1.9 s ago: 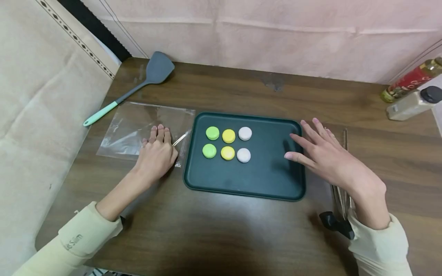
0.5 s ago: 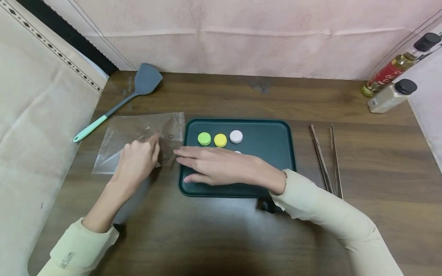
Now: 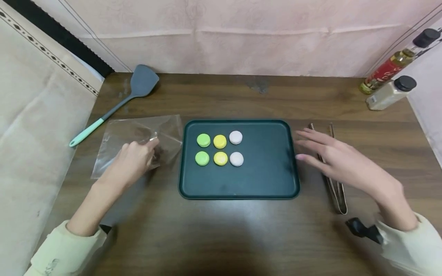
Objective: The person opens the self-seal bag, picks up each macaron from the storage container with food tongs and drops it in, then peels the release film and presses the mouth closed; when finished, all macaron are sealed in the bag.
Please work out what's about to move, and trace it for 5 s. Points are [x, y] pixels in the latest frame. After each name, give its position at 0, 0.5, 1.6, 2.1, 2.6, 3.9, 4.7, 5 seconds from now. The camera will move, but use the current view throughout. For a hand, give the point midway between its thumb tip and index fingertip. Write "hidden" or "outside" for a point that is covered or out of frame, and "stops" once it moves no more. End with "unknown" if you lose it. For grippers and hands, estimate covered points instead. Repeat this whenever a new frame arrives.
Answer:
metal food tongs: [333, 170] [333, 170] [327, 170] [324, 169] [327, 167] [293, 150] [266, 150] [260, 148]
left hand: [153, 147] [154, 150] [166, 152] [164, 148] [165, 147] [155, 135] [154, 142] [164, 143]
right hand: [295, 150] [329, 173] [323, 170] [317, 165] [318, 165] [301, 157] [278, 156] [274, 154]

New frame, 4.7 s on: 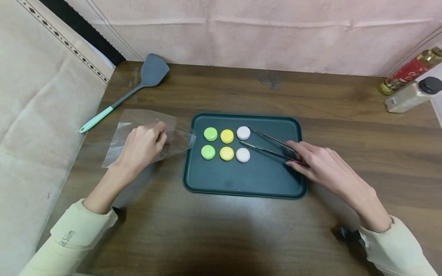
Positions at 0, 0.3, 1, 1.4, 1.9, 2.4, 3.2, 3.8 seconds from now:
metal food tongs: [276, 149] [272, 148] [273, 147] [273, 145] [227, 152] [201, 149] [197, 149] [195, 150]
white macaron: [243, 133] [243, 133] [244, 133] [241, 130] [193, 147] [171, 149] [165, 147] [163, 150]
left hand: [161, 132] [171, 135] [166, 135] [164, 135] [165, 137] [166, 138] [161, 133] [160, 134]
right hand: [285, 155] [281, 152] [283, 151] [282, 152] [239, 155] [211, 151] [206, 149] [203, 150]

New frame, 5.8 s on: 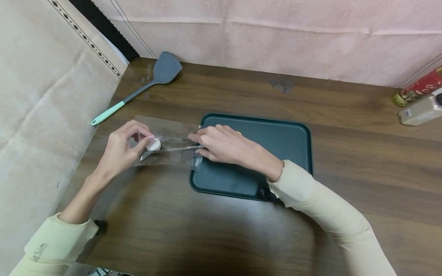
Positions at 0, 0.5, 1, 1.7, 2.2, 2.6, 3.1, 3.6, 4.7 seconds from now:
metal food tongs: [184, 144] [180, 141] [177, 140] [226, 149] [281, 163] [280, 162] [280, 157] [241, 146] [191, 137]
white macaron: [154, 144] [149, 139] [148, 139] [142, 138] stops
white macaron: [251, 156] [251, 156] [251, 156] [251, 156] [251, 156] [251, 156] [249, 149] [211, 142] [163, 136]
left hand: [149, 138] [147, 135] [146, 134] [143, 134] stops
right hand: [191, 143] [184, 140] [178, 138] [238, 152] [290, 169] [287, 170] [286, 162] [252, 151] [195, 139]

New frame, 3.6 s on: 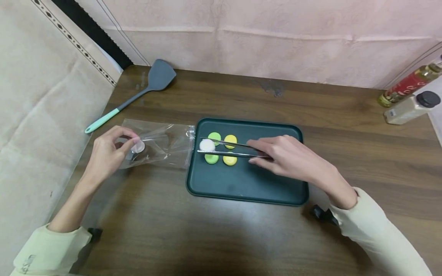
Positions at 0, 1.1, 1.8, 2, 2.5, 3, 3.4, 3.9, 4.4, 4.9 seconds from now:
metal food tongs: [236, 150] [187, 142] [176, 141] [177, 138] [170, 136] [166, 135] [164, 134] [179, 134] [237, 150] [267, 168]
white macaron: [207, 146] [160, 142] [151, 139] [152, 136] [146, 131] [141, 129] stops
right hand: [247, 154] [191, 144] [180, 145] [183, 143] [176, 141] [172, 139] [169, 138] [190, 138] [249, 155] [278, 176]

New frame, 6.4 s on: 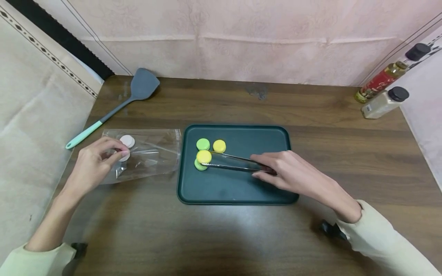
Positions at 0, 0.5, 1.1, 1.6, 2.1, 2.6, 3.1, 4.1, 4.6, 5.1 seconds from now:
metal food tongs: [240, 163] [202, 152] [197, 150] [183, 150] [168, 151] [163, 151] [175, 148] [251, 151] [252, 154] [246, 153]
yellow macaron: [204, 157] [170, 150] [165, 148] [152, 150] [137, 151] [132, 152] stops
right hand: [250, 167] [214, 156] [207, 153] [192, 152] [175, 152] [172, 154] [183, 150] [261, 156] [261, 159] [256, 159]

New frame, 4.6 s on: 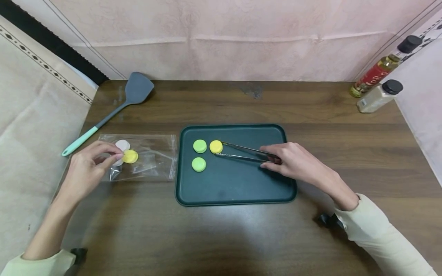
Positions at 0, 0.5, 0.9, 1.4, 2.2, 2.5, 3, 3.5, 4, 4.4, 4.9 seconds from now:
metal food tongs: [249, 153] [243, 152] [222, 156] [194, 152] [190, 150] [174, 149] [165, 146] [160, 146] [164, 148] [191, 150] [237, 164]
yellow macaron: [216, 146] [210, 145] [187, 150] [163, 150] [158, 149] [143, 149] [136, 144] [131, 142] [134, 145] stops
right hand: [259, 158] [254, 159] [235, 160] [207, 158] [199, 155] [184, 153] [175, 149] [170, 149] [175, 151] [203, 155] [246, 169]

